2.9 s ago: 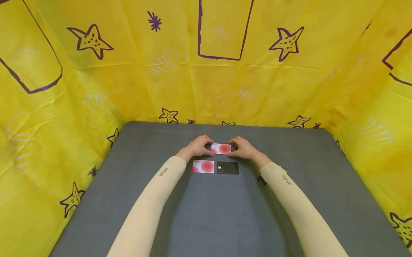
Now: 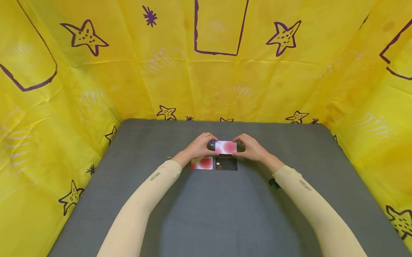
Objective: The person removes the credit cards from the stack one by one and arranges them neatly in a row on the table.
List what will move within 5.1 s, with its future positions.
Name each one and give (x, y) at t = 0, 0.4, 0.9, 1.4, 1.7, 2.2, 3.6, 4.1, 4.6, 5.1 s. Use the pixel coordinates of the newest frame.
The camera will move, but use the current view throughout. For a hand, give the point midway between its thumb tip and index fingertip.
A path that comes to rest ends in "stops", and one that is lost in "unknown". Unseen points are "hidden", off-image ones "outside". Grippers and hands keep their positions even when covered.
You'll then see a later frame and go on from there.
white and red card: (226, 147) (233, 152) (243, 158) (250, 163) stops
left hand: (216, 149) (224, 153) (234, 159) (241, 164) (242, 165) (241, 166) (240, 166) (235, 159) (227, 154) (218, 149)
right hand: (231, 149) (239, 154) (249, 161) (257, 165) (257, 166) (256, 167) (255, 167) (254, 164) (249, 159) (239, 151)

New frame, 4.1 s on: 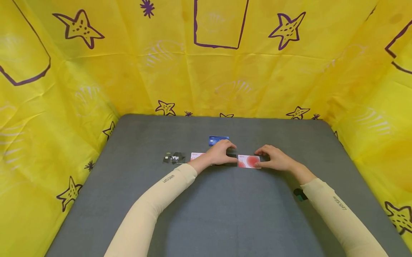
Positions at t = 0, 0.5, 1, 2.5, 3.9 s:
left hand: (235, 155) (227, 151) (218, 146) (207, 142) (209, 142)
right hand: (254, 161) (249, 155) (240, 148) (225, 143) (225, 143)

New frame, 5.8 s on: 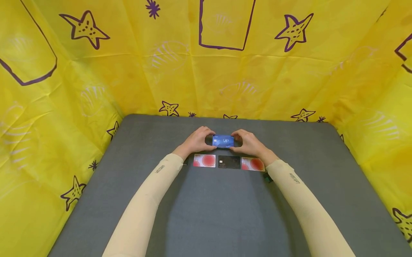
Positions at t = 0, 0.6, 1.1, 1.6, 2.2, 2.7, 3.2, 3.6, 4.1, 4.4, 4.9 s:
blue VIP card: (223, 141) (228, 144) (234, 147) (245, 152) (259, 158) (270, 163) (277, 163) stops
left hand: (214, 142) (217, 143) (222, 147) (232, 152) (247, 159) (258, 164) (266, 165) stops
right hand: (229, 143) (232, 145) (238, 149) (249, 154) (263, 160) (273, 164) (281, 165) stops

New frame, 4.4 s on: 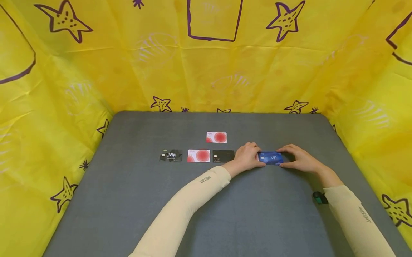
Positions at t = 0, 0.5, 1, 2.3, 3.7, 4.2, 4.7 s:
left hand: (262, 159) (262, 159) (261, 159) (234, 142) (205, 137) stops

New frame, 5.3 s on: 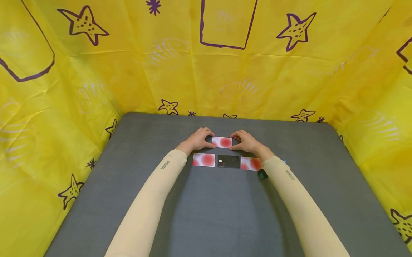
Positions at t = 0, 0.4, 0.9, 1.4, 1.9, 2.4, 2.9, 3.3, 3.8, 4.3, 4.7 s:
white and red card: (222, 143) (222, 143) (222, 143) (222, 142) (224, 140) (226, 141) (234, 144) (247, 147) (265, 153) (279, 159) (291, 163)
left hand: (213, 142) (212, 143) (213, 142) (212, 142) (214, 141) (217, 141) (224, 145) (237, 149) (256, 155) (270, 160) (283, 165)
right hand: (228, 144) (228, 144) (228, 143) (228, 143) (230, 142) (233, 143) (241, 146) (253, 150) (272, 155) (286, 161) (298, 166)

